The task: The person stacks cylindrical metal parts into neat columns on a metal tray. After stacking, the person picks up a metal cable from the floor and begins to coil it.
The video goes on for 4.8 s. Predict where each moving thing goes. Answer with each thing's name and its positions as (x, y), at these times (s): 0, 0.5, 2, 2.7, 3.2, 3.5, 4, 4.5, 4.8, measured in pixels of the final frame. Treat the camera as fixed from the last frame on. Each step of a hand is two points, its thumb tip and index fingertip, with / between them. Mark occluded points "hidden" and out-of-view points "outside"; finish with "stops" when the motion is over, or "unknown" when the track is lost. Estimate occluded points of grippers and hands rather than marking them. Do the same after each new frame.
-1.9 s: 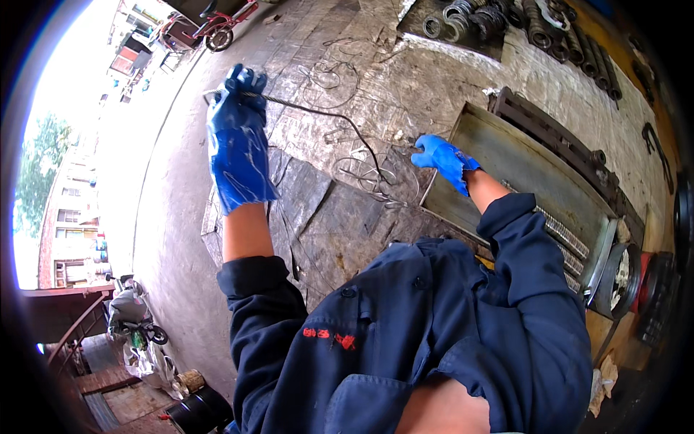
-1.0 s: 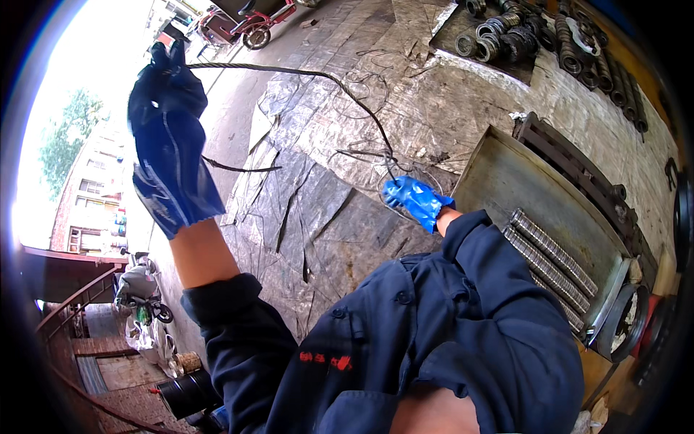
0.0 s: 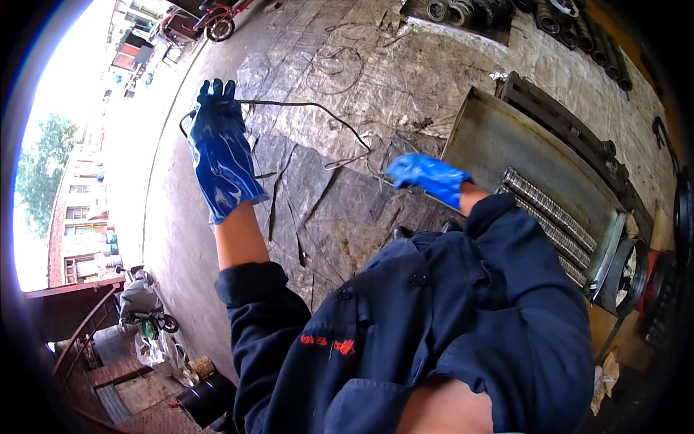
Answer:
steel wire cable: (358, 139) (342, 132) (248, 150) (290, 168) (307, 132) (259, 213) (325, 195) (374, 168) (401, 170)
left hand: (195, 102)/(198, 92) (155, 83)/(162, 76) (223, 273)/(226, 266) (262, 268)/(263, 264) (270, 247)/(274, 239) (285, 237)/(284, 241) (268, 177)/(282, 178) (316, 151)/(325, 154) (357, 141)/(365, 149)
right hand: (387, 178)/(383, 178) (417, 147)/(415, 129) (283, 5)/(299, 6) (275, 25)/(283, 16) (270, 34)/(270, 22) (263, 49)/(260, 36) (403, 93)/(397, 75) (472, 199)/(481, 174) (426, 204)/(430, 180)

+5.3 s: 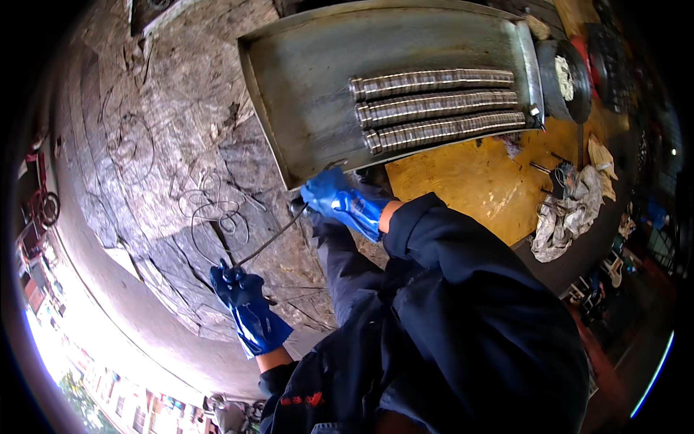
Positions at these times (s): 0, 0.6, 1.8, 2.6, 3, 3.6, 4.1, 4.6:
steel wire cable: (233, 222) (224, 215) (230, 208) (233, 201) (227, 190) (232, 173) (238, 175) (242, 171)
left hand: (210, 268)/(219, 267) (245, 253)/(250, 249) (248, 226)/(255, 221) (284, 185)/(295, 180) (268, 202)/(272, 193) (294, 177)/(301, 174) (361, 163)/(363, 161) (381, 153)/(379, 152)
right hand: (310, 201)/(315, 197) (320, 187)/(320, 187) (320, 176)/(322, 177) (325, 183)/(327, 177) (377, 150)/(381, 149) (315, 173)/(318, 172) (364, 148)/(364, 145) (349, 148)/(352, 146)

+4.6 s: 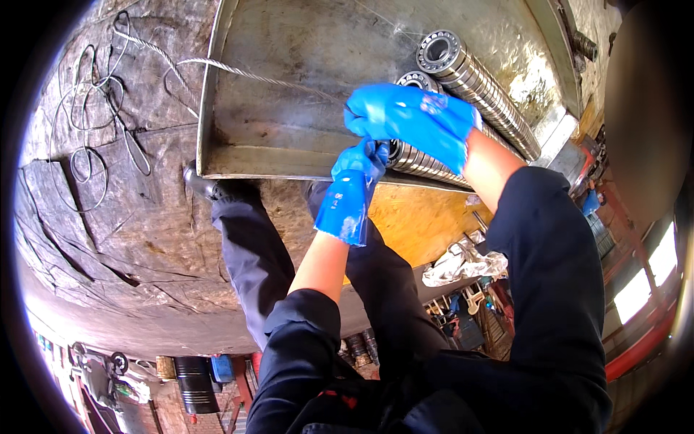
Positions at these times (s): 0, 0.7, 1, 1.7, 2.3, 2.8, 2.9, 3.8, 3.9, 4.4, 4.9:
steel wire cable: (125, 81) (127, 109) (122, 114) (127, 134) (139, 124) (123, 133) (126, 123) (139, 134) (126, 120) (130, 143) (145, 80)
left hand: (377, 150)/(371, 144) (284, 102)/(292, 100) (337, 100)/(349, 113) (384, 137)/(388, 133) (382, 136)/(382, 129) (278, 148)/(289, 136) (259, 162)/(263, 143) (272, 155)/(272, 137) (299, 162)/(301, 148) (337, 164)/(337, 151) (385, 173)/(382, 149)
right hand: (355, 131)/(360, 126) (385, 136)/(387, 132) (388, 127)/(388, 123) (314, 162)/(318, 149) (338, 129)/(339, 123) (338, 156)/(338, 152) (327, 165)/(330, 163) (348, 166)/(353, 168) (350, 176)/(354, 174) (221, 92)/(251, 90) (371, 48)/(361, 59)

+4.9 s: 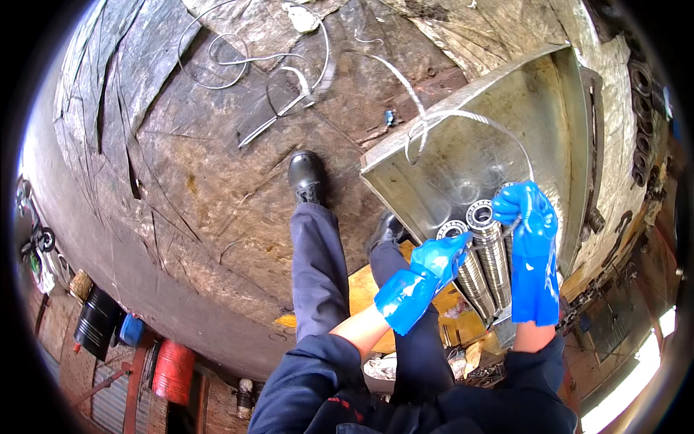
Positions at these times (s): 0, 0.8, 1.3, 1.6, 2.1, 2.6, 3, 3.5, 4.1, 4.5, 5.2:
steel wire cable: (369, 71) (351, 72) (363, 81) (334, 86) (333, 69) (389, 103) (393, 122) (391, 132) stops
left hand: (460, 252)/(465, 238) (432, 243)/(430, 233) (434, 249)/(435, 248) (439, 246)/(440, 249) (422, 243)/(421, 238) (412, 210)/(412, 209) (409, 215)/(409, 208) (408, 217)/(408, 210) (407, 216)/(408, 208) stops
right hand: (518, 192)/(506, 191) (405, 34)/(411, 37) (346, 56)/(361, 68) (343, 69)/(349, 78) outside (602, 76)/(587, 80) (526, 111)/(517, 114) (463, 131)/(457, 135) (474, 211)/(481, 210) (437, 147)/(453, 138) (482, 181)/(487, 181)

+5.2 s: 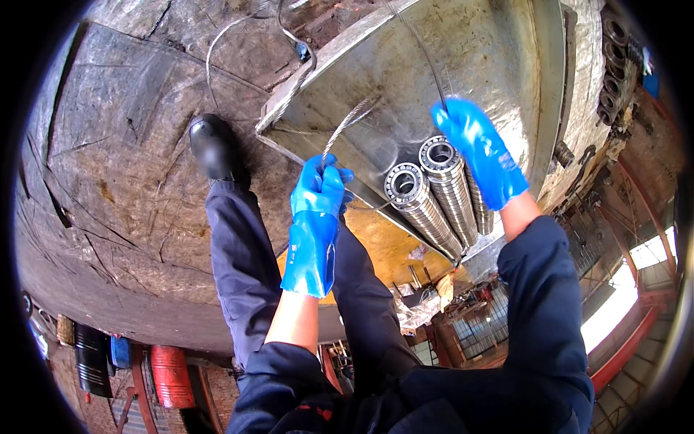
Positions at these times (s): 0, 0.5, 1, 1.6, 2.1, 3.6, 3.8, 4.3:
steel wire cable: (309, 63) (313, 58) (299, 79) (331, 50) (312, 65) (428, 110) (411, 113) (388, 104)
left hand: (333, 169)/(334, 160) (336, 167)/(337, 157) (338, 167)/(340, 158) (346, 163)/(345, 150) (380, 130)/(371, 136) (382, 172)/(374, 155) (363, 164)/(359, 149) (320, 172)/(308, 147)
right hand: (437, 114)/(443, 113) (422, 101)/(445, 90) (290, 38)/(295, 12) (441, 147)/(441, 145) (424, 156)/(428, 156) (487, 154)/(486, 140) (460, 151)/(452, 141) (421, 307)/(415, 305)

